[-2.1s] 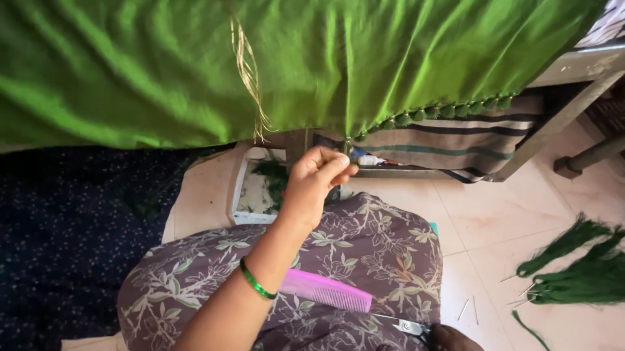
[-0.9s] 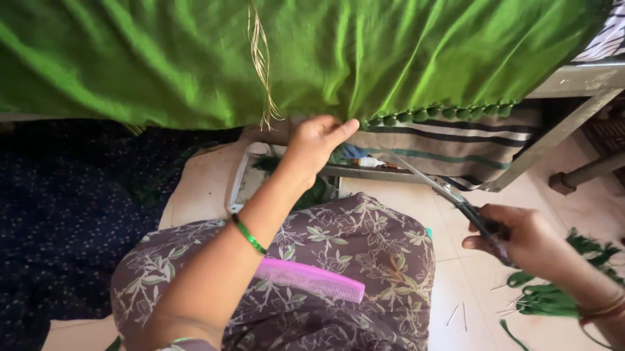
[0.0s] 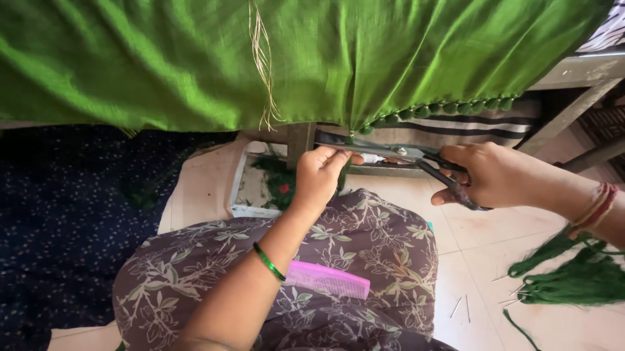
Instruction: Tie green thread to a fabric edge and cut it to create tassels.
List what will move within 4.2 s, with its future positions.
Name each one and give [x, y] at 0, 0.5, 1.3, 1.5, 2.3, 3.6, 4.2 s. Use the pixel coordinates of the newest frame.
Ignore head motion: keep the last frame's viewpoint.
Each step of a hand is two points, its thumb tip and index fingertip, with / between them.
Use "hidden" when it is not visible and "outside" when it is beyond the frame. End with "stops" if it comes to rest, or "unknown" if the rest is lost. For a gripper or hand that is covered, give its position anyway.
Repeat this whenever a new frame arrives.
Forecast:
black-handled scissors: [414, 154] [414, 161] [368, 294] stops
green thread bundle: [343, 175] [344, 168] [278, 252] [269, 241] [334, 189] [326, 185] [326, 194]
left hand: [347, 151]/[356, 153] [348, 151]/[356, 152] [268, 244]/[279, 244] [258, 229]/[271, 228] [345, 212]/[343, 193] [324, 168]/[328, 166] [324, 170]/[335, 174]
right hand: [430, 204]/[453, 168] [429, 203]/[449, 183] [331, 234]/[314, 225] [293, 242]/[286, 237] [348, 196]/[351, 191] [348, 169]/[341, 169] [354, 173]/[345, 172]

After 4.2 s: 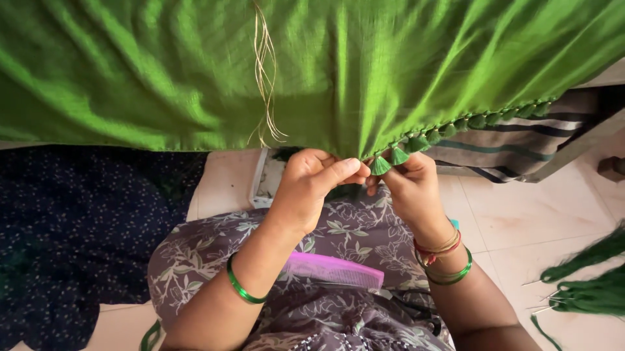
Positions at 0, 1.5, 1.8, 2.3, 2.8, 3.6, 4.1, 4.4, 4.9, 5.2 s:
green thread bundle: [352, 187] [351, 186] [357, 174] [372, 168] [370, 169] [371, 159] [362, 169] [382, 134] [398, 145] [383, 139]
sewing needle: hidden [365, 130] [372, 135] [385, 145] [388, 141] [391, 138] [408, 128] [447, 100] [465, 122] [438, 108]
left hand: [351, 163]/[361, 166] [356, 143]/[357, 169] [363, 147]/[374, 160] [364, 145]/[360, 182] [364, 142]/[363, 178] [369, 138]/[373, 159] [364, 137]/[373, 136] [359, 141]/[365, 148] [358, 165]/[361, 158] [359, 172]/[352, 157]
right hand: [380, 165]/[371, 164] [375, 175]/[381, 172] [379, 139]/[381, 136] [404, 133]/[412, 138] [408, 125]/[414, 130] [409, 124]/[419, 127] [401, 125]/[412, 126] [461, 86]/[476, 91] [503, 108]/[505, 109] [464, 89]/[470, 80]

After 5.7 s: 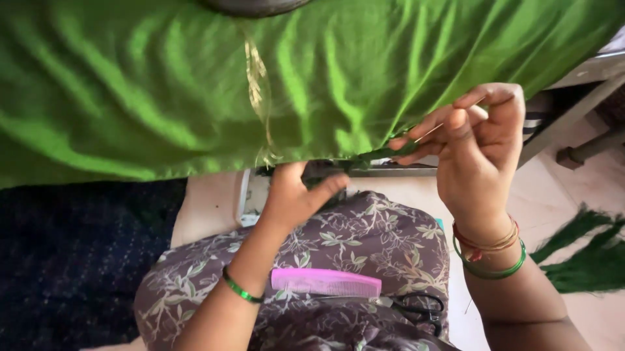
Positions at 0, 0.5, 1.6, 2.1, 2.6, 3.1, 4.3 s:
pink plastic comb: [327, 283] [327, 283] [327, 283] [310, 277] [416, 185] [403, 193] [398, 188]
green thread bundle: [377, 155] [397, 161] [354, 169] [342, 180] [340, 185] [342, 174] [345, 177]
sewing needle: [434, 129] [446, 129] hidden hidden hidden hidden hidden
left hand: [345, 176]/[334, 153] [362, 157]/[369, 151] [343, 157]/[337, 155] [358, 153]/[364, 152] [353, 155]/[354, 163] [347, 156]/[352, 165] [350, 162]/[350, 172]
right hand: [459, 111]/[464, 108] [477, 111]/[489, 101] [365, 163]/[356, 166] [322, 278]/[317, 267] [406, 191]/[378, 171] [401, 191]/[375, 178] [403, 191]/[372, 177]

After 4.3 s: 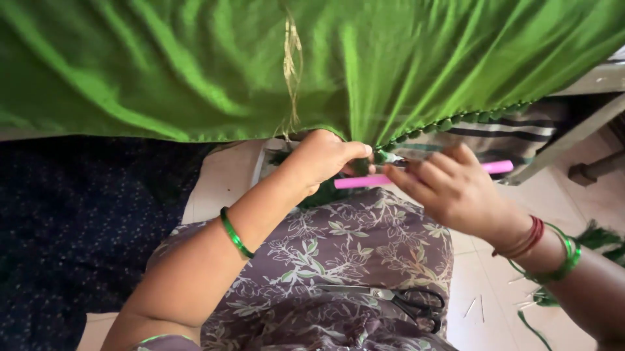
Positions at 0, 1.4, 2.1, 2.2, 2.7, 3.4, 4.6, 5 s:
pink plastic comb: [423, 175] [347, 262] [362, 266] stops
green thread bundle: [359, 166] [359, 162] [376, 164] [373, 171] [383, 177] [380, 175] [378, 186] [376, 178]
left hand: [366, 151]/[364, 161] [358, 161]/[367, 165] [376, 152]/[382, 152] [373, 151]/[373, 156] [381, 166]/[382, 166] [376, 159]/[375, 160] [383, 166]/[390, 167] [381, 158]/[385, 158]
right hand: [419, 183]/[389, 166] [377, 259]/[373, 254] [373, 168]/[367, 156] [373, 171]/[375, 150] [384, 176]/[373, 173] [382, 172]/[368, 176] [388, 167]/[375, 173] [428, 163]/[427, 151]

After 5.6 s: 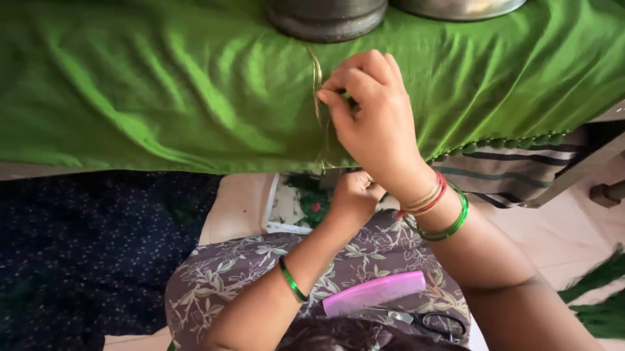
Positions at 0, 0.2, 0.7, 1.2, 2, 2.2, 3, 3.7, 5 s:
green thread bundle: [384, 197] [381, 196] [395, 187] [393, 194] [398, 199] [399, 200] [393, 194] [377, 201] [359, 199]
single gold thread strand: [325, 112] [334, 107] [400, 202] [411, 200] [407, 213] [407, 216] [393, 218] [395, 178] [377, 186]
left hand: [390, 180]/[393, 183] [388, 180]/[391, 183] [389, 176]/[398, 179] [384, 176]/[391, 177] [393, 191]/[403, 189] [395, 181]/[404, 185] [391, 176]/[399, 181] [388, 185]/[384, 194] [365, 185]/[365, 179]
right hand: [327, 95]/[335, 88] [354, 107]/[356, 100] [407, 220]/[407, 215] [517, 231]/[507, 239] [398, 232]/[386, 197] [416, 240]/[409, 203] [445, 240]/[441, 202] [406, 163]/[403, 156] [401, 195]/[395, 191]

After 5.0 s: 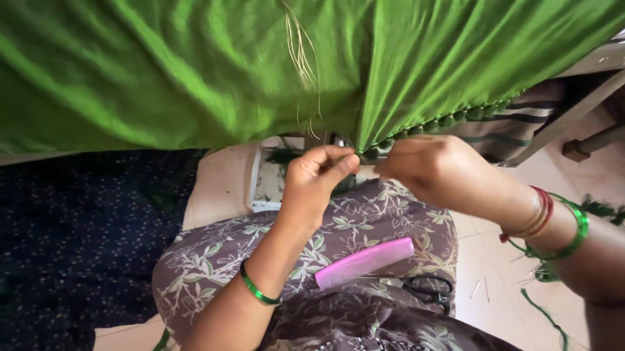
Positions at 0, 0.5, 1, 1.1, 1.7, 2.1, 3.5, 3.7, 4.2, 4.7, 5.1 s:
green thread bundle: [349, 177] [350, 178] [352, 178] [351, 180] [352, 184] hidden [370, 168] [368, 165] [368, 157] [358, 169] hidden
single gold thread strand: [367, 163] [357, 157] [368, 159] [367, 164] [349, 152] [356, 151] [366, 154] [362, 149] [373, 159] [382, 162] [368, 154]
left hand: [354, 162]/[354, 156] [362, 164]/[355, 156] [355, 162]/[357, 156] [354, 162]/[356, 156] [355, 166]/[349, 157] [361, 163]/[366, 155] [357, 159]/[352, 156] [349, 151]/[345, 152] [373, 169]/[370, 169] [383, 174]/[379, 166] [368, 163]/[367, 162]
right hand: [393, 170]/[386, 167] [372, 149]/[367, 145] [390, 160]/[385, 152] [386, 174]/[385, 167] [361, 169]/[345, 156] [349, 138]/[347, 134] [380, 155]/[381, 160] [382, 153]/[383, 156] [377, 153]/[380, 149] [408, 178]/[395, 167] [389, 167]/[375, 145]

